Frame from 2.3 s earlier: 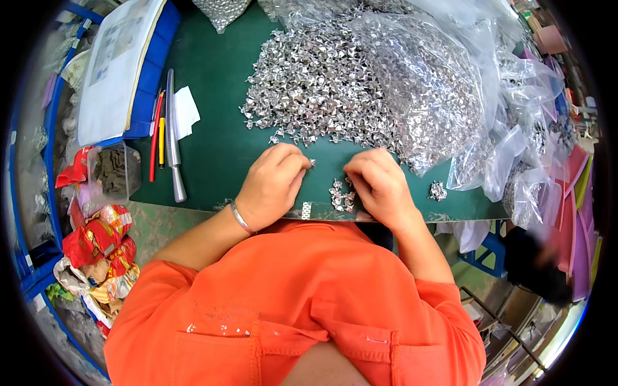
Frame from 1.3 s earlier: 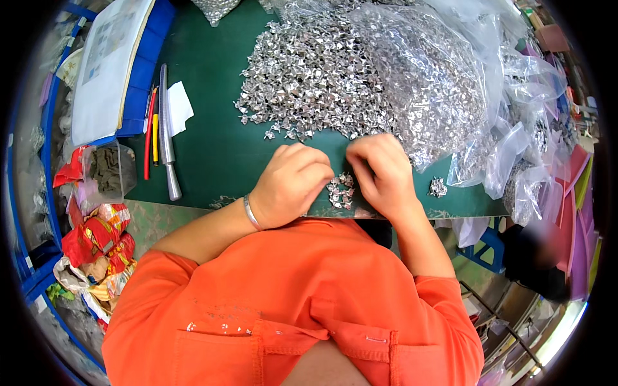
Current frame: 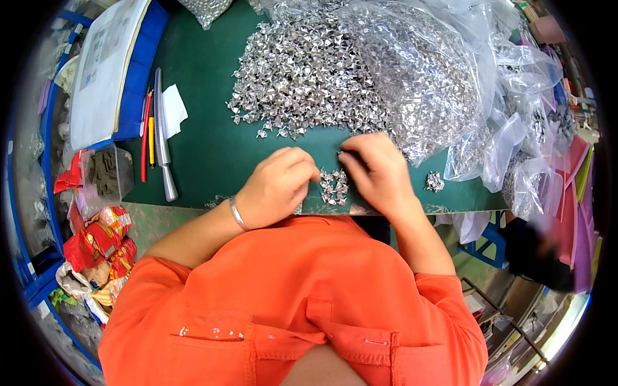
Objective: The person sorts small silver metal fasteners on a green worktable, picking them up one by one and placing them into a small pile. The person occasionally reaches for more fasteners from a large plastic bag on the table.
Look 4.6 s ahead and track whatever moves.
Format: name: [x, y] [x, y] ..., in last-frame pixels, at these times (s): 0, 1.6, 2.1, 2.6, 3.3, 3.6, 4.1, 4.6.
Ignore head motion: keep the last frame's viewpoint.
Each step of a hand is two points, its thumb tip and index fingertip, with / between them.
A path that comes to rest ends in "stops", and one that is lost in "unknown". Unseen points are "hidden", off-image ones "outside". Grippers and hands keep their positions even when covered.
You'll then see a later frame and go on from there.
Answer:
right hand: [349, 154]/[349, 148] [350, 167]/[346, 161] [333, 149]/[313, 133] [340, 157]/[332, 150] [362, 165]/[361, 159] [363, 162]/[359, 155] [347, 167]/[340, 162] [326, 152]/[306, 140]

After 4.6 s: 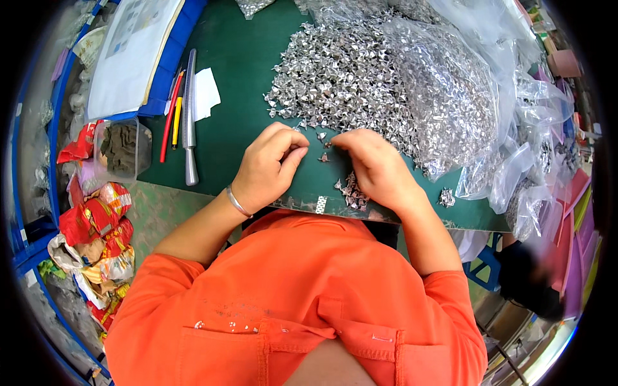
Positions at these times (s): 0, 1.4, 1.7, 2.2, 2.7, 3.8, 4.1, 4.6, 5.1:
left hand: [305, 151]/[304, 146] [317, 163]/[322, 157] [303, 131]/[308, 126] [308, 149]/[306, 138] [304, 135]/[304, 127] [297, 140]/[305, 129] [318, 167]/[323, 158] [323, 155]/[325, 149] [305, 156]/[317, 138]
right hand: [353, 157]/[337, 142] [368, 162]/[369, 158] [341, 155]/[336, 149] [358, 168]/[355, 160] [353, 168]/[351, 160] [371, 150]/[367, 136] [359, 157]/[360, 139] [455, 196]/[456, 194] [337, 209]/[348, 159]

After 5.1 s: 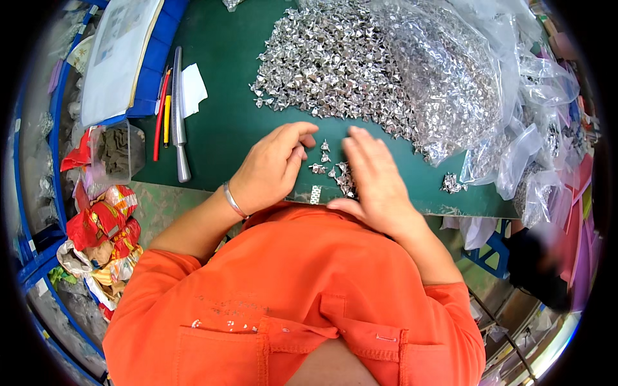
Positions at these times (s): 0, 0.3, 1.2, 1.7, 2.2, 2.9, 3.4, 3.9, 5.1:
bunch of silver fasteners: [343, 179] [356, 177] [394, 171] [462, 45] hidden hidden hidden hidden hidden
silver metal fastener: hidden hidden hidden hidden hidden hidden hidden [367, 184] [354, 186]
left hand: [297, 145]/[308, 126] [286, 137]/[291, 118] [354, 162]/[357, 153] [349, 129]/[356, 109] [287, 113]/[286, 85] [318, 123]/[328, 113] [324, 162]/[334, 149] [332, 184]/[339, 175] [326, 159]/[329, 150]
right hand: [334, 199]/[342, 146] [317, 172]/[328, 168] [396, 135]/[384, 148] [457, 21]/[451, 26] unknown

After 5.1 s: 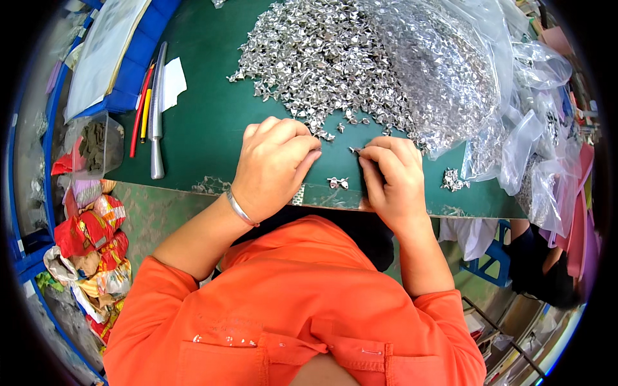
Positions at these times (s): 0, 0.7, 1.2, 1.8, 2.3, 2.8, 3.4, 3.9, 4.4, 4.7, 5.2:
small bunch of silver fasteners: [453, 180] [453, 180] [453, 180] [453, 180] [453, 180] [453, 180] [453, 180] [453, 180] [436, 176] hidden hidden
left hand: [312, 156]/[315, 145] [291, 165]/[296, 150] [300, 177]/[303, 169] [313, 166]/[313, 160] [314, 173]/[321, 164] [319, 182]/[329, 162] [325, 181]/[322, 166] [317, 175]/[320, 167] [312, 172]/[314, 169] stops
right hand: [364, 157]/[366, 151] [331, 157]/[328, 150] [375, 158]/[373, 149] [366, 167]/[366, 159] [386, 142]/[389, 131] [386, 174]/[388, 158] [366, 174]/[364, 159] [448, 174]/[452, 167] [422, 171]/[437, 170] [438, 153]/[449, 163] [528, 129]/[525, 132]

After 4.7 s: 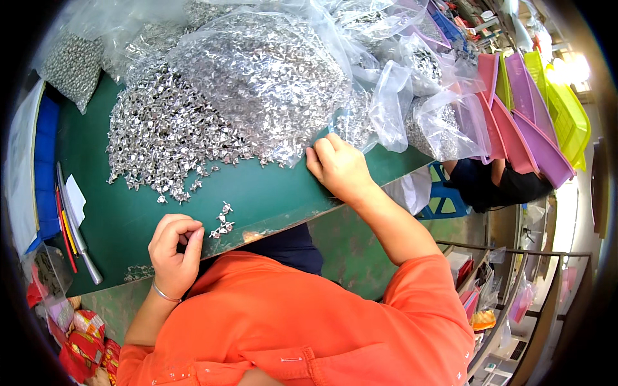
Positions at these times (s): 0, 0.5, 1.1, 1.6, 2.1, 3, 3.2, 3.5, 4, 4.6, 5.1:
left hand: [197, 229]/[195, 227] [195, 227]/[194, 224] [184, 202]/[185, 194] [199, 205]/[197, 193] [201, 205]/[204, 197] [197, 199]/[199, 186] [200, 199]/[202, 188] [202, 204]/[204, 199] [179, 200]/[180, 195] [191, 211]/[190, 204] [198, 212]/[196, 207]
right hand: [308, 152]/[321, 155] [401, 76]/[400, 80] [252, 173]/[233, 165] [237, 181]/[233, 172] [238, 191]/[233, 189] [221, 186]/[214, 180] [223, 190]/[217, 182] [231, 194]/[226, 190] [237, 182]/[227, 176] [261, 174]/[255, 172] [240, 189]/[239, 169]

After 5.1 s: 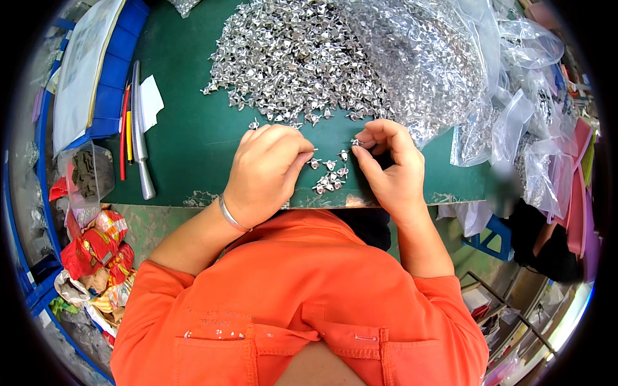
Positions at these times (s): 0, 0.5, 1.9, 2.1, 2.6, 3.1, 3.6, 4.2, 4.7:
left hand: [302, 156]/[305, 151] [293, 153]/[298, 148] [317, 212]/[306, 162] [319, 217]/[312, 165] [315, 205]/[309, 163] stops
right hand: [355, 149]/[364, 128] [523, 143]/[524, 138] [362, 132]/[356, 122] [338, 146]/[327, 140] [358, 137]/[355, 127] [340, 158]/[340, 150] [349, 141]/[343, 137] [316, 130]/[312, 125] [334, 143]/[331, 137]

